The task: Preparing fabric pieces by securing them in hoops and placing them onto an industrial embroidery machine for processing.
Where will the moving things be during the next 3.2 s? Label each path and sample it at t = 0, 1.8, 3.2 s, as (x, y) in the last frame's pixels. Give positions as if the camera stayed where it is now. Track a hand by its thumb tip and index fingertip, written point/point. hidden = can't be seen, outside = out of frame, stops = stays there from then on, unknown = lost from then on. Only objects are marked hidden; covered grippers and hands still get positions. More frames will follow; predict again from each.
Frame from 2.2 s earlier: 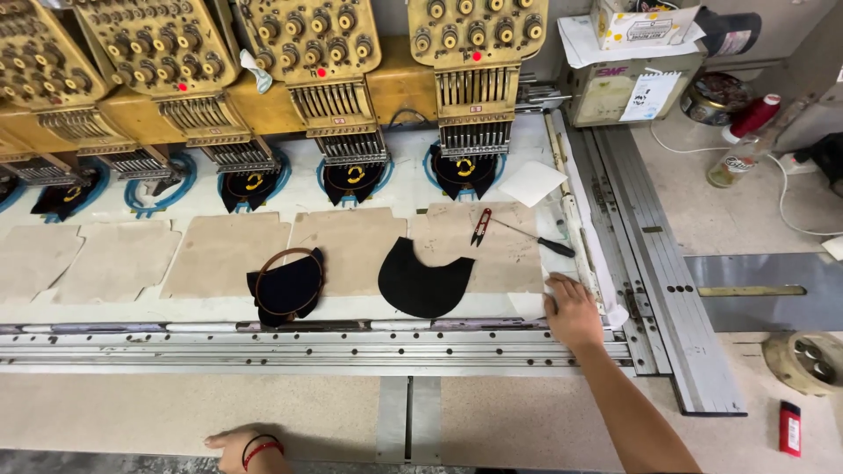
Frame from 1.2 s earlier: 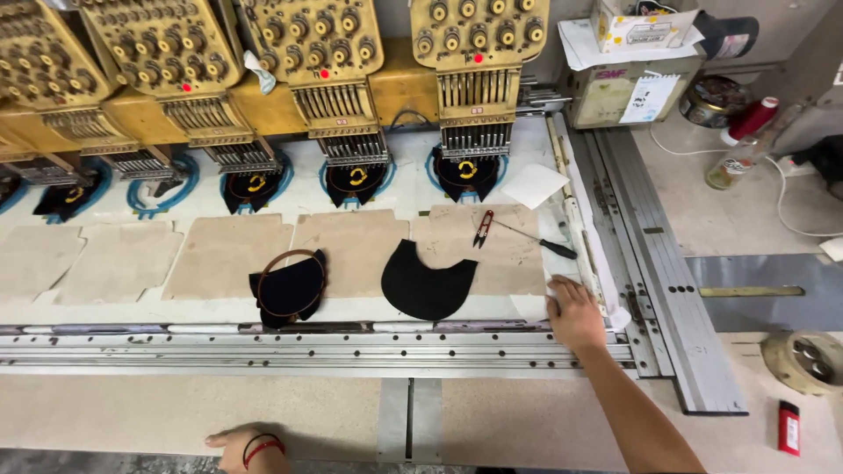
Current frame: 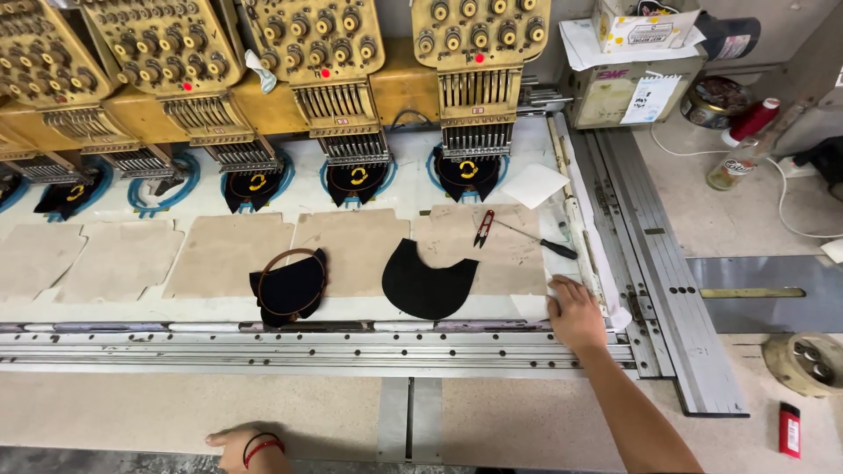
red thread snips: (483, 229) (483, 229) (530, 221)
left hand: (199, 439)/(235, 458) (198, 443)/(234, 463) (212, 444)/(250, 465)
right hand: (548, 297)/(549, 284) (549, 301)/(548, 286) (531, 227)/(529, 231)

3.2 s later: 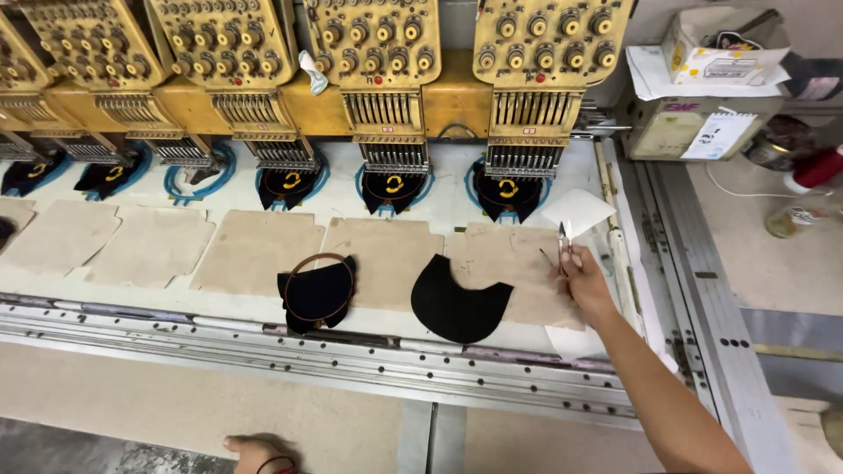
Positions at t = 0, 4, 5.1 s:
red thread snips: (566, 246) (466, 363) (467, 371)
right hand: (565, 251)/(562, 255) (470, 363)/(479, 361) (473, 373)/(482, 373)

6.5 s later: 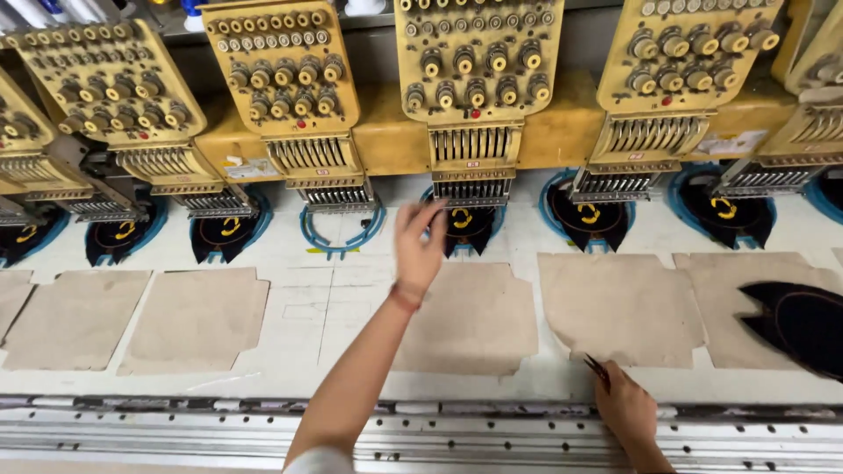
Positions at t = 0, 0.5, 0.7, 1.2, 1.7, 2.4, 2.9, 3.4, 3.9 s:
red thread snips: (598, 371) (607, 380) (615, 376) hidden hidden hidden hidden hidden hidden
left hand: (442, 216)/(446, 199) (471, 151)/(475, 140) (472, 197)/(477, 189) (391, 304)/(403, 294) (393, 283)/(404, 278) (443, 258)/(451, 254) (450, 253)/(458, 251) (479, 170)/(473, 156) (480, 163)/(474, 171)
right hand: (595, 377)/(602, 375) (592, 382)/(608, 376) (605, 381)/(612, 360) (535, 160)/(519, 158) (502, 139)/(497, 141) (507, 139)/(499, 140) (510, 143)/(499, 141) (499, 143)/(494, 136) (513, 164)/(509, 159)

